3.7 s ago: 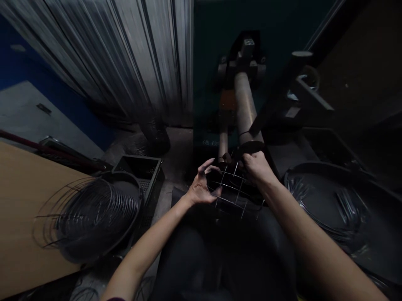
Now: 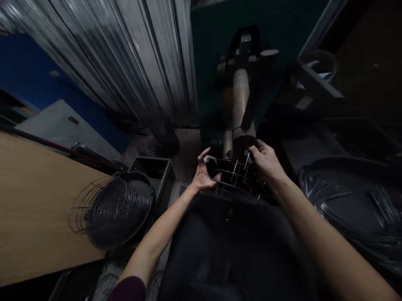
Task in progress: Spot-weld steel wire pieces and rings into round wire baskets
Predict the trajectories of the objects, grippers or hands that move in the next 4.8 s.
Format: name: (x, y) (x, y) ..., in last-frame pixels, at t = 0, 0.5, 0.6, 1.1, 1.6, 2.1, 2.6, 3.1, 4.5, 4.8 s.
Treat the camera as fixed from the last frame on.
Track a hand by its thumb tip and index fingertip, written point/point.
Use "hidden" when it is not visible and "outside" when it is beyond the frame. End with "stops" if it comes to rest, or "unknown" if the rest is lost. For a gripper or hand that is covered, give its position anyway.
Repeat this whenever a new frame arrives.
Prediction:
round wire basket: (235, 181) (231, 185) (233, 184) (227, 181) (225, 179) (225, 177) (232, 185) (260, 271) (230, 239) (225, 234)
curved steel wire: (247, 161) (250, 153) (253, 151) (246, 157) (239, 157) (243, 158) (246, 160) (271, 177) (258, 194) (248, 198)
left hand: (221, 174)/(208, 149) (222, 175)/(207, 147) (223, 175)/(207, 147) (215, 176)/(200, 150) (214, 173)/(197, 148) (214, 171)/(196, 145) (216, 182)/(202, 154) (231, 221)/(219, 179) (230, 252)/(237, 227) (218, 249)/(225, 230)
right hand: (244, 141)/(247, 143) (246, 143)/(251, 143) (248, 141)/(252, 142) (244, 142)/(246, 142) (233, 143)/(240, 147) (230, 141)/(239, 143) (244, 136)/(246, 139) (335, 230)/(321, 212) (241, 231)/(244, 235) (228, 228)/(236, 226)

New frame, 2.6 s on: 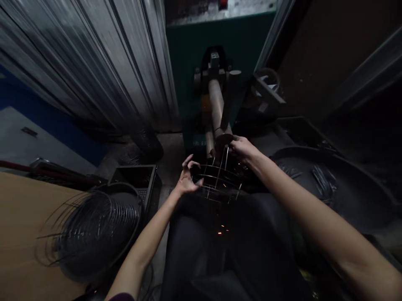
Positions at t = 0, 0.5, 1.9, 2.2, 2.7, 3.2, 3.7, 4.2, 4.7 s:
round wire basket: (219, 180) (250, 250) (223, 230) (217, 227) (222, 197) (218, 173) (218, 170) (214, 173) (214, 174)
curved steel wire: (227, 156) (248, 167) (240, 183) (233, 188) (230, 157) (230, 150) (227, 152) stops
left hand: (204, 179)/(190, 155) (223, 208)/(209, 173) (224, 239)/(228, 215) (213, 243)/(217, 223) (213, 199)/(210, 181) (211, 179)/(205, 162) (210, 173)/(204, 155) (206, 172)/(197, 153) (204, 171)/(193, 152)
right hand: (223, 136)/(224, 138) (295, 199)/(284, 188) (231, 217)/(234, 221) (221, 217)/(226, 215) (220, 168)/(226, 169) (216, 149)/(223, 150) (216, 146)/(224, 147) (221, 140)/(226, 146) (219, 148)/(224, 145)

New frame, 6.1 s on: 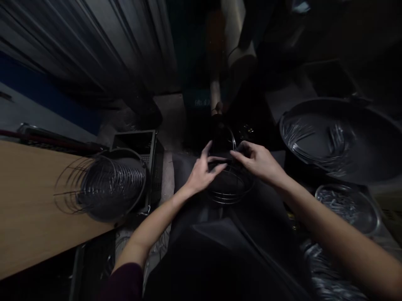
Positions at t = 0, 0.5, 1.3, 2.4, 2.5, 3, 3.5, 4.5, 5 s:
round wire basket: (230, 179) (225, 180) (236, 189) (239, 239) (238, 238) (236, 235) (237, 221) (234, 201) (226, 203)
curved steel wire: (232, 138) (225, 139) (242, 132) (238, 155) (236, 154) (225, 151) (223, 117) (222, 110) (220, 110)
left hand: (224, 168)/(212, 143) (223, 164)/(218, 157) (230, 148)/(234, 159) (224, 159)/(224, 151) (224, 158)/(224, 155) (220, 157)/(222, 154) (214, 123)/(212, 124) (212, 114)/(210, 120) (207, 116)/(205, 121)
right hand: (230, 154)/(237, 157) (224, 157)/(230, 160) (265, 135)/(254, 120) (259, 165)/(249, 154) (258, 166)/(246, 152) (243, 158)/(229, 149) (242, 124)/(230, 117) (235, 114)/(235, 117) (232, 113)/(234, 119)

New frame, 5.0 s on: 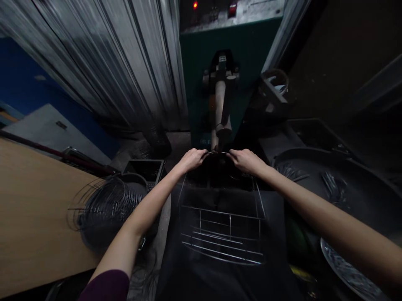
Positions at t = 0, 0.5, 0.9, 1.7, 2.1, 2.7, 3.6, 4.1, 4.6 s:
round wire basket: (222, 236) (216, 232) (233, 238) (209, 180) (204, 175) (194, 174) (192, 169) (193, 168) (192, 172)
curved steel wire: (218, 152) (221, 155) (243, 152) hidden hidden hidden hidden hidden hidden
short wire piece: hidden hidden hidden hidden (322, 220) (230, 161) (220, 160) stops
left hand: (208, 155)/(207, 158) (208, 157)/(207, 158) (182, 212)/(188, 225) (183, 173)/(188, 175) (187, 167)/(191, 170) (179, 169)/(183, 172) (179, 166)/(183, 169) (179, 164)/(184, 166) (179, 162)/(183, 164)
right hand: (227, 155)/(230, 159) (240, 168)/(239, 177) (267, 173)/(267, 179) (340, 262)/(342, 267) (321, 223)/(327, 230) (230, 165)/(234, 167) (220, 162)/(224, 163) stops

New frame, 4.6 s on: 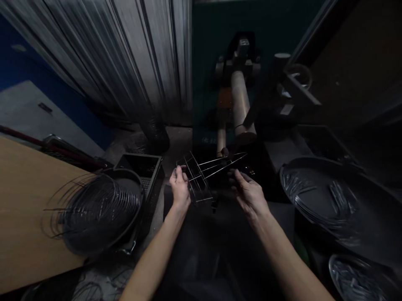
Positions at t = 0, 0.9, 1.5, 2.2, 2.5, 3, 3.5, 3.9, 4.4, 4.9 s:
round wire basket: (196, 177) (206, 184) (212, 205) (210, 190) (206, 184) (199, 181) (199, 179) (193, 177) (192, 176) (196, 176)
short wire piece: hidden hidden hidden hidden hidden (281, 232) (249, 173) (234, 164) (232, 162) hidden
left hand: (180, 164)/(185, 166) (200, 212)/(202, 202) (194, 185)/(195, 187) (190, 177)/(193, 182) (188, 173)/(192, 179) (183, 172)/(187, 177) (183, 172)/(187, 176) (175, 170)/(181, 174) (176, 168)/(181, 171) (178, 166)/(182, 171)
right hand: (234, 168)/(235, 171) (222, 182)/(219, 185) (292, 246)/(286, 238) unknown

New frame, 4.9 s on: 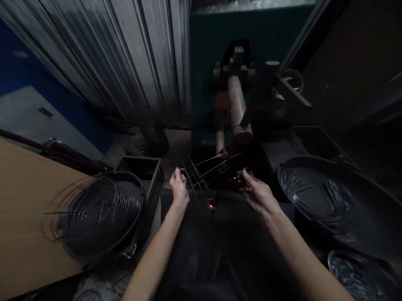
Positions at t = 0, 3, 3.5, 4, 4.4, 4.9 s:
round wire basket: hidden (74, 237) (90, 216) (167, 192) (229, 218) (233, 221)
left hand: (178, 167)/(182, 172) (99, 236)/(100, 237) (102, 224)/(103, 220) (114, 196)/(122, 204) (220, 228)/(212, 194) (214, 223)/(216, 201)

